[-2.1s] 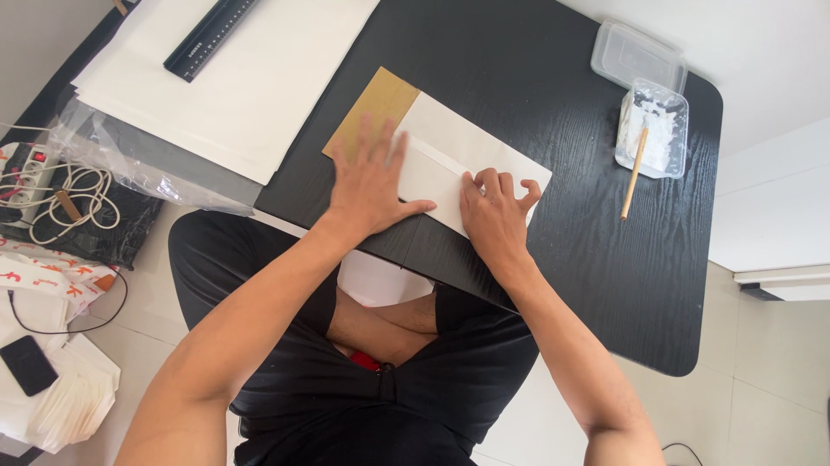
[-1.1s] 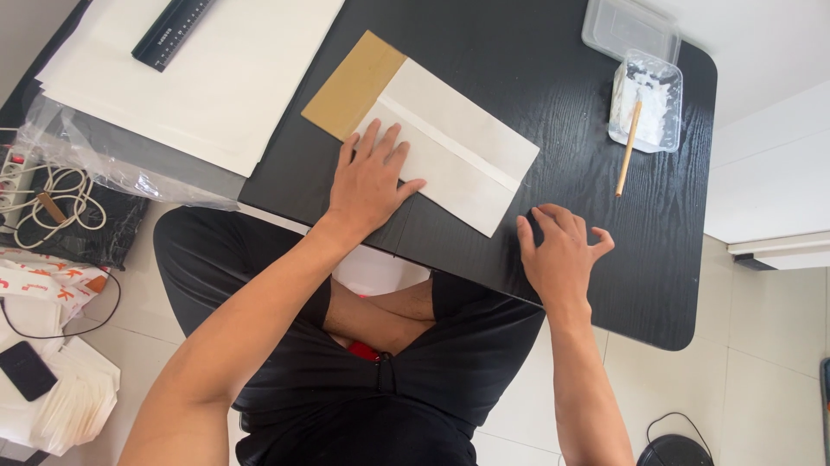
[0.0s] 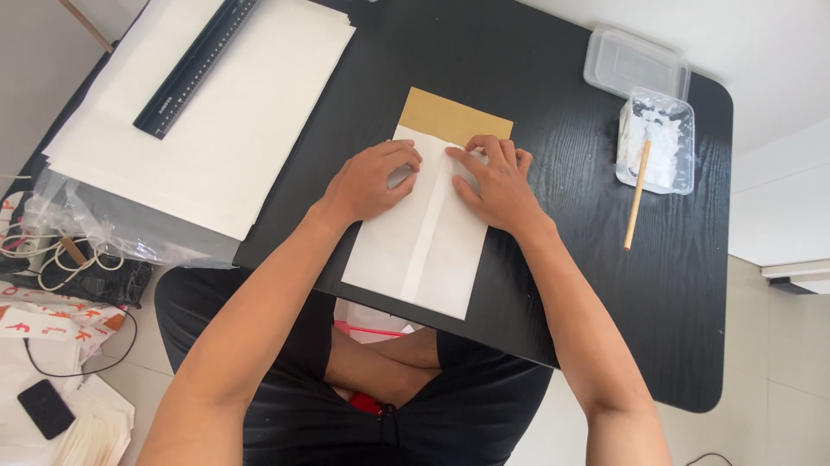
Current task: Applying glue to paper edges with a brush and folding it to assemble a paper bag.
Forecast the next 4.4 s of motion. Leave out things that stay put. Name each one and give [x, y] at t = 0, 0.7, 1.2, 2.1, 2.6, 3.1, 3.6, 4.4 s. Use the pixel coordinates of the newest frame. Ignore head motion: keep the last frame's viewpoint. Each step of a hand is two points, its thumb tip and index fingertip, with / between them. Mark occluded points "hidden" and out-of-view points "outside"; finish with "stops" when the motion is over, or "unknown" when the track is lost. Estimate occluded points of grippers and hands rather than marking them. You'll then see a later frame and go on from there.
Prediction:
left hand: [419, 176]/[416, 173] [425, 185]/[430, 178] [437, 205]/[439, 200] [437, 216]/[430, 224] [432, 200]/[432, 187] [430, 227]/[428, 232] [425, 216]/[449, 198] [425, 268]/[406, 279]
right hand: [456, 179]/[450, 156] [466, 170]/[465, 143] [460, 182]/[453, 159] [459, 180]/[459, 152] [457, 187]/[458, 150] [469, 174]/[465, 144] [472, 169]/[469, 139] [474, 169]/[471, 140]

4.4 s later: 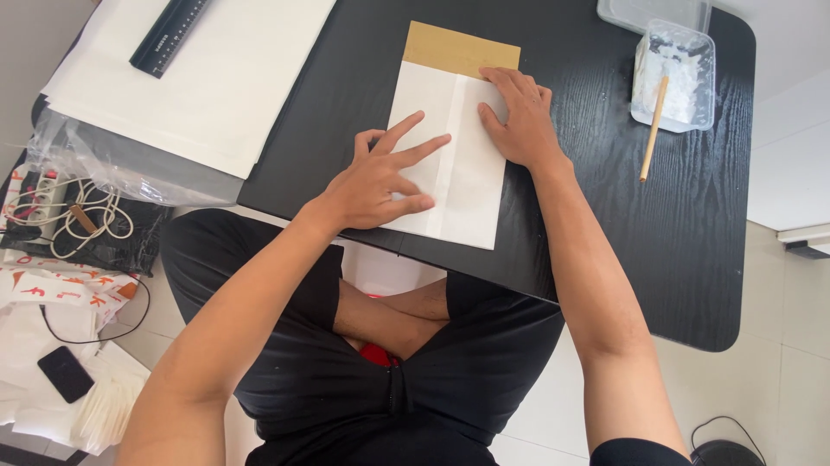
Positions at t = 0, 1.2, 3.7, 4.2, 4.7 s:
left hand: [436, 199]/[416, 217] [406, 186]/[416, 149] unknown
right hand: [485, 106]/[481, 75] [483, 110]/[481, 80] [484, 108]/[488, 107] [485, 107]/[491, 105] [490, 111]/[488, 99]

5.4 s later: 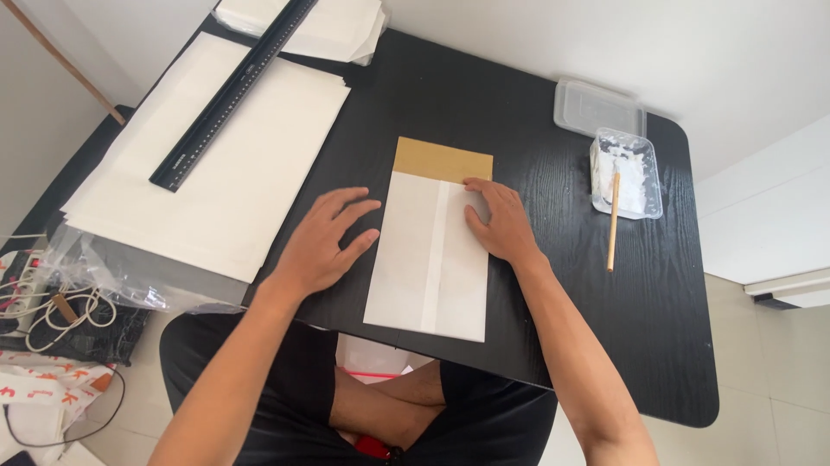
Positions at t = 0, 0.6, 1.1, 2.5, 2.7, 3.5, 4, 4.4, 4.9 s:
white paper bag with brown cardboard insert: [433, 237] [433, 237] [435, 236] [424, 243] [424, 243] [420, 240] stops
left hand: [372, 231]/[375, 209] [389, 252]/[388, 232] [385, 252]/[386, 231] [387, 351]/[396, 319] [384, 373]/[389, 364] [395, 266]/[400, 258] [399, 270]/[398, 270] [393, 265]/[378, 277] [390, 266]/[375, 279]
right hand: [468, 208]/[465, 191] [465, 210]/[464, 188] [477, 202]/[473, 195] [423, 375]/[416, 354] [434, 372]/[426, 359] [391, 356]/[413, 318] [385, 348]/[403, 309] [391, 357]/[406, 319] [392, 359]/[407, 320]

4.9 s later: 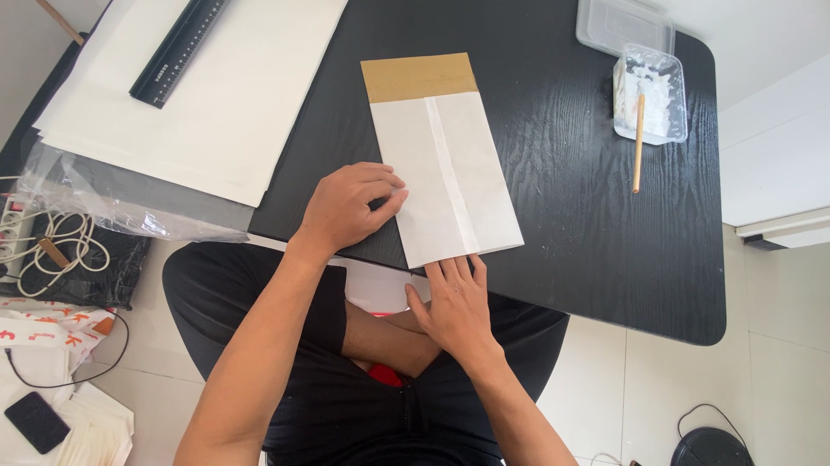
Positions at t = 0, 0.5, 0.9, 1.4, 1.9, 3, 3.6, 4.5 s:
left hand: [408, 190]/[391, 205] [414, 211]/[408, 209] [414, 218]/[410, 213] [415, 212]/[412, 207] [410, 197]/[408, 195] [409, 191]/[402, 191] [406, 180]/[400, 184] [409, 181]/[402, 188]
right hand: [409, 288]/[423, 250] [406, 288]/[422, 263] [406, 291]/[421, 267] [410, 287]/[426, 266] [406, 280]/[424, 250] [502, 189]/[493, 169] [498, 181]/[497, 173] [502, 186]/[498, 174]

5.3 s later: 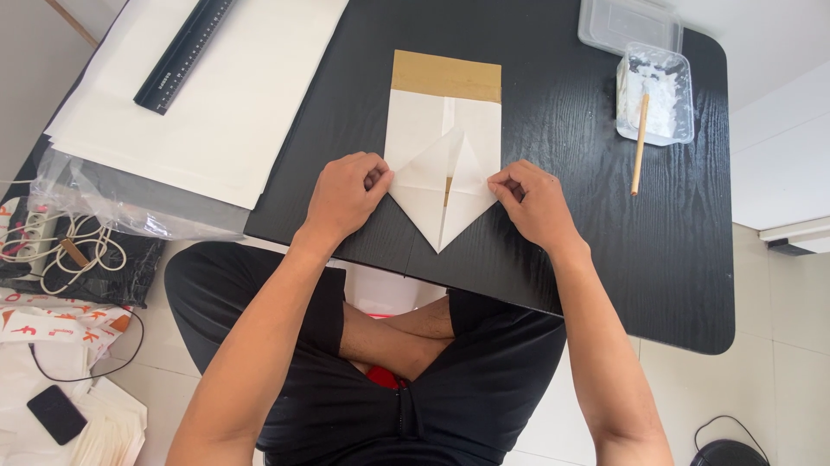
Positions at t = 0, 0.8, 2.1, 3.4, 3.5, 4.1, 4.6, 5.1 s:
white paper bag with brown cardboard insert: [444, 148] [439, 146] [431, 145] [423, 133] [423, 133] [425, 133] [426, 136] [430, 145]
right hand: [493, 186]/[491, 184] [504, 222]/[484, 198] [387, 233]/[391, 205] [431, 267]/[450, 241] [432, 269]/[450, 242] [448, 267]/[456, 238] [457, 262]/[457, 244] [479, 166]/[474, 139]

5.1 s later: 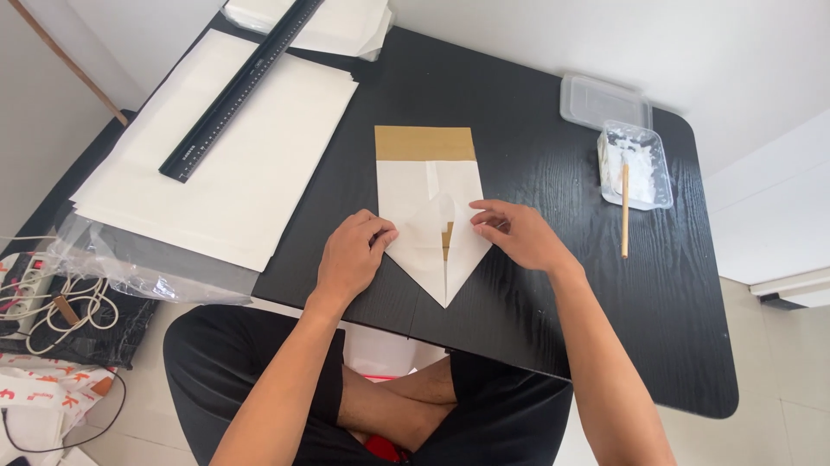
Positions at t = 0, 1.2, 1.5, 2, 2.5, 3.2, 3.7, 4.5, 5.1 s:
white paper bag with brown cardboard insert: [432, 210] [435, 209] [437, 210] [437, 216] [435, 226] [435, 228] [436, 219] stops
left hand: [394, 229]/[392, 236] [441, 199]/[443, 202] [440, 195]/[443, 199] [473, 187]/[463, 188] [469, 231]/[468, 213] [471, 220]/[466, 217] [472, 221]/[457, 209] [456, 226]/[461, 201] [452, 208]/[449, 199]
right hand: [479, 230]/[472, 205] [472, 232]/[465, 215] [472, 232]/[465, 214] [473, 232]/[468, 225] [473, 231]/[473, 231] [473, 237]/[476, 232] [475, 235]/[475, 236] [472, 238]/[472, 231] [476, 235]/[476, 237]

